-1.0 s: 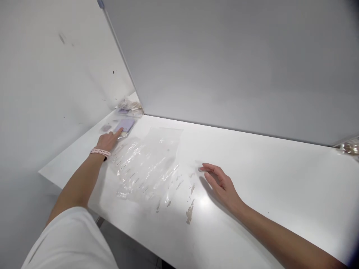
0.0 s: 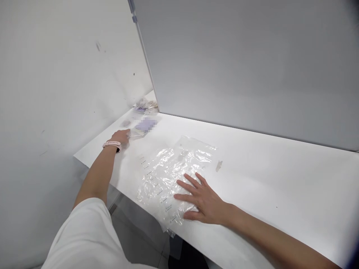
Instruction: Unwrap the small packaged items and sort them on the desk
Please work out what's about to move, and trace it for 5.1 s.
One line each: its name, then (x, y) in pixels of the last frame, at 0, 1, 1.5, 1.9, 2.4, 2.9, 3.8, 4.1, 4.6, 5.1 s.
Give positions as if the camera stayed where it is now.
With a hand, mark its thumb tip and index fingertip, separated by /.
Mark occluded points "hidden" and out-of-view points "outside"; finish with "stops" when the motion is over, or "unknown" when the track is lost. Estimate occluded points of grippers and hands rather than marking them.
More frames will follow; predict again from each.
stack of empty clear plastic bags: (174, 179) (177, 178) (178, 177) (167, 170) (152, 142) stops
purple and silver foil pouch: (144, 126) (150, 125) (158, 121) (160, 108) (283, 154) (357, 240) hidden hidden (356, 256) (356, 256)
smooth clear plastic bag: hidden hidden hidden hidden hidden (353, 224) (332, 210) (358, 237) (293, 191) (288, 192)
left hand: (125, 141)/(129, 128) (149, 131)/(145, 121) (160, 133)/(154, 123) (158, 122)/(156, 108) (239, 166)/(268, 146) (338, 231)/(323, 196) (320, 196)/(306, 185) outside/(314, 187) (307, 188)/(293, 169) (283, 177)/(289, 179)
right hand: (184, 217)/(174, 196) (190, 222)/(180, 199) (190, 222)/(179, 199) (174, 202)/(166, 187) (267, 210)/(255, 204) outside/(357, 231) outside/(330, 199) outside/(309, 201) (311, 184)/(283, 165) (302, 192)/(289, 178)

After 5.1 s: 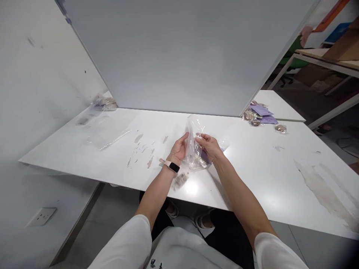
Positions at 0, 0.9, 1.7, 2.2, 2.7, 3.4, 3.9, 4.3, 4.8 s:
purple and silver foil pouch: (203, 157) (203, 157) (203, 157) (203, 157) (203, 157) (203, 157) (205, 154) (226, 149) (227, 148)
smooth clear plastic bag: (194, 142) (191, 144) (201, 136) (206, 133) (204, 130) hidden hidden hidden hidden
crinkled clear plastic bag: (201, 156) (201, 156) (201, 156) (201, 156) (201, 156) (201, 156) (204, 156) (225, 148) (221, 152)
left hand: (189, 134)/(194, 135) (170, 126)/(185, 128) (167, 128)/(181, 125) (165, 130)/(170, 127) (168, 129)/(170, 125) unknown
right hand: (195, 138)/(196, 135) (206, 130)/(207, 132) (228, 130)/(229, 131) (237, 127)/(237, 126) (239, 126)/(239, 126) (194, 140)/(190, 136) (216, 152)/(216, 148) (229, 143)/(214, 145) (227, 149)/(226, 148)

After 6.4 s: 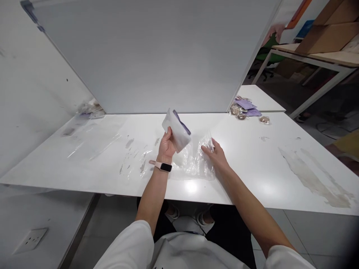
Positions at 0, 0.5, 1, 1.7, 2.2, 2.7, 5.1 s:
stack of empty clear plastic bags: (95, 139) (95, 139) (95, 139) (95, 139) (95, 139) (95, 139) (90, 144)
purple and silver foil pouch: (177, 130) (230, 130) (239, 129) (251, 128) (251, 128) (253, 124) (231, 107)
crinkled clear plastic bag: (192, 158) (190, 153) (193, 174) (110, 131) (123, 154) (122, 154) (53, 149)
small pink wrapped item: (178, 126) (178, 126) (178, 126) (178, 126) (186, 126) hidden (232, 117)
left hand: (173, 125)/(176, 124) (217, 163)/(211, 148) (206, 205)/(217, 190) (139, 162)/(143, 152) (145, 171)/(144, 159) (162, 155)/(159, 145) (109, 148)/(113, 140)
right hand: (206, 144)/(209, 140) (229, 132)/(231, 133) unknown

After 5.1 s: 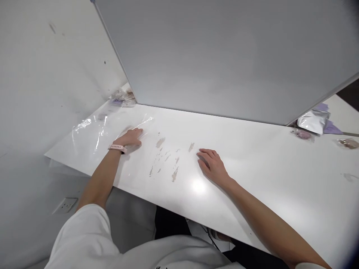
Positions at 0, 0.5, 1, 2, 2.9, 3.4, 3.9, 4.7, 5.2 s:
stack of empty clear plastic bags: (121, 134) (133, 132) (133, 132) (133, 132) (147, 157) (147, 154) (139, 158) (124, 156) (112, 141)
bunch of plastic-wrapped packets: (125, 97) (125, 97) (126, 96) (123, 111) (214, 138) stops
gold snack packet: hidden hidden hidden hidden (136, 118) (144, 117) (175, 120) stops
clear plastic wrapper: hidden hidden hidden hidden (134, 117) (146, 116) (176, 118) (171, 118) (171, 118)
left hand: (139, 143)/(143, 134) (119, 98)/(113, 95) (130, 100)/(129, 99) (134, 124)/(137, 122) (213, 142)/(219, 146) (144, 110)/(138, 107) (175, 115)/(169, 107) (122, 180)/(136, 156) (113, 145)/(115, 138)
right hand: (201, 160)/(196, 156) (185, 149)/(183, 144) (179, 145)/(176, 140) (180, 145)/(179, 142) (149, 168)/(147, 157) (127, 162)/(126, 153) (128, 163)/(128, 158) (178, 168)/(174, 159) (176, 167)/(173, 161)

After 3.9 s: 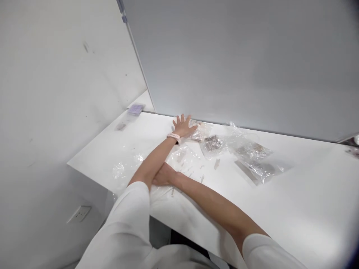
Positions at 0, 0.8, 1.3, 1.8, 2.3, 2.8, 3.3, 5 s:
stack of empty clear plastic bags: (157, 172) (144, 170) (131, 153) (141, 150) (150, 148) hidden hidden (153, 117)
gold snack packet: (196, 131) (192, 131) (192, 131) (192, 131) (192, 131) (192, 131) (192, 131) (248, 183)
clear plastic wrapper: (197, 129) (191, 129) (191, 129) (191, 129) (191, 129) (191, 129) (191, 129) (248, 183)
left hand: (197, 126)/(190, 117) (141, 198)/(156, 171) (132, 157)/(134, 150) unknown
right hand: (147, 178)/(147, 171) (205, 189)/(200, 178) (202, 188)/(198, 180) (202, 188)/(198, 181) (203, 188)/(197, 180) (180, 181)/(173, 174) (178, 181)/(172, 173) (307, 195)/(281, 186)

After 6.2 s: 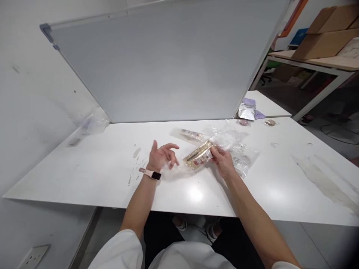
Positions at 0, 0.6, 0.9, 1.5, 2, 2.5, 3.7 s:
gold snack packet: (199, 155) (193, 157) (195, 154) (188, 159) (186, 163) (181, 163) (190, 165)
clear plastic wrapper: (195, 158) (192, 171) (195, 171) (189, 176) (199, 185) (210, 175) (221, 164)
left hand: (161, 140)/(177, 148) (193, 155)/(193, 146) (189, 151)/(194, 147) unknown
right hand: (210, 147)/(209, 149) (201, 152)/(203, 144) (190, 162)/(194, 146) (205, 149)/(205, 150) (205, 146)/(206, 150) (211, 150)/(210, 145) (230, 127)/(228, 130)

